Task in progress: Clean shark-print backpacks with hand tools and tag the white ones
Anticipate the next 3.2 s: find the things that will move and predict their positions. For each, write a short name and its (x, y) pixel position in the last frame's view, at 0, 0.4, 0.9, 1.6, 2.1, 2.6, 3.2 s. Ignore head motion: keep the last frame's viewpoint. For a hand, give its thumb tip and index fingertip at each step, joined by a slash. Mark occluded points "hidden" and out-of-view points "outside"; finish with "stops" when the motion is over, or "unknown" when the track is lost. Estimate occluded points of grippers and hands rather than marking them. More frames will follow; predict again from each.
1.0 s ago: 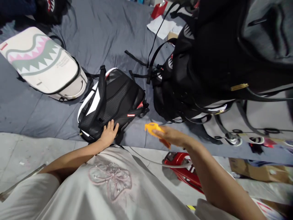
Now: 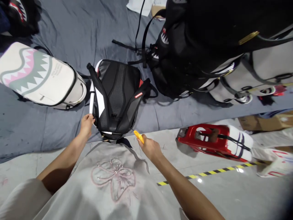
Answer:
black and white shark backpack with red and green mouth: (117, 99) (116, 99) (118, 97) (125, 97) (122, 97) (122, 97) (119, 100)
yellow air blow gun: (139, 136) (132, 135) (133, 134) (136, 130) (137, 132) (140, 135) (126, 148)
left hand: (91, 113)/(91, 113) (95, 113)/(95, 113) (99, 111)/(102, 114) (104, 105)/(110, 110) (99, 106)/(110, 109) (102, 106)/(110, 111) (113, 122)/(111, 112)
right hand: (138, 139)/(141, 140) (131, 138)/(135, 139) (132, 137)/(135, 135) (134, 133)/(137, 133) (136, 134)/(138, 134) (138, 139)/(140, 139) (125, 150)/(127, 150)

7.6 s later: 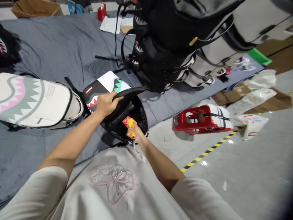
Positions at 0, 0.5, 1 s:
left hand: (121, 97)/(117, 99) (125, 97)/(118, 97) (132, 108)/(126, 106)
right hand: (134, 121)/(129, 127) (131, 120)/(127, 127) (130, 116)/(130, 123)

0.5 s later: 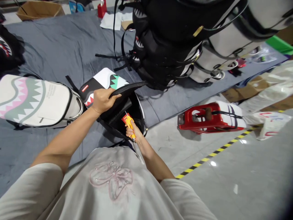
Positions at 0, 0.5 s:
left hand: (121, 95)/(115, 96) (128, 107)/(123, 104)

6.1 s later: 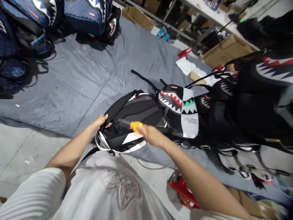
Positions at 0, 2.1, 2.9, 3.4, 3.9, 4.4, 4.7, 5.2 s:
yellow air blow gun: (136, 126) (153, 174) (126, 162) (130, 160) (132, 160) (128, 164) (128, 167) (129, 164)
left hand: (108, 115)/(110, 118) (139, 141)/(137, 133) (119, 126)/(121, 131) (116, 123)/(122, 130) (115, 122)/(121, 127) (116, 121)/(120, 123) (115, 120)/(120, 124) (116, 122)/(121, 125)
right hand: (142, 123)/(142, 127) (155, 178)/(156, 182) (124, 166)/(126, 168) (127, 163)/(132, 165) (128, 163)/(134, 164) (125, 166)/(132, 166) (126, 169)/(130, 167) (126, 166)/(126, 166)

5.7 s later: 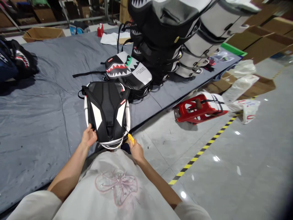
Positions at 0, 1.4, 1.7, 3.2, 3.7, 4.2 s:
white shark backpack with pink and grey mouth: (107, 114) (107, 112) (107, 113) (106, 107) (110, 110) (102, 111)
yellow air blow gun: (131, 139) (125, 136) (139, 146) (136, 138) (132, 128) (134, 130)
left hand: (90, 124)/(98, 123) (108, 133)/(107, 127) (100, 126)/(104, 125) (98, 116)/(108, 119) (112, 121)/(114, 121) (114, 125)/(109, 123)
right hand: (130, 141)/(131, 142) (121, 136)/(120, 138) (134, 147)/(134, 145) (135, 140)/(136, 141) (129, 126)/(133, 133) (132, 128)/(137, 135)

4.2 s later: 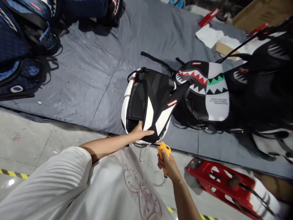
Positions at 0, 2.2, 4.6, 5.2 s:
white shark backpack with pink and grey mouth: (149, 107) (158, 109) (143, 96) (153, 99)
yellow air blow gun: (164, 151) (165, 154) (153, 124) (149, 124)
left hand: (153, 131)/(147, 124) (143, 144)/(142, 139) (153, 90)/(146, 95) (161, 89)/(150, 93)
right hand: (164, 148)/(161, 157) (163, 157)/(161, 153) (156, 119)/(148, 126) (152, 122)/(144, 127)

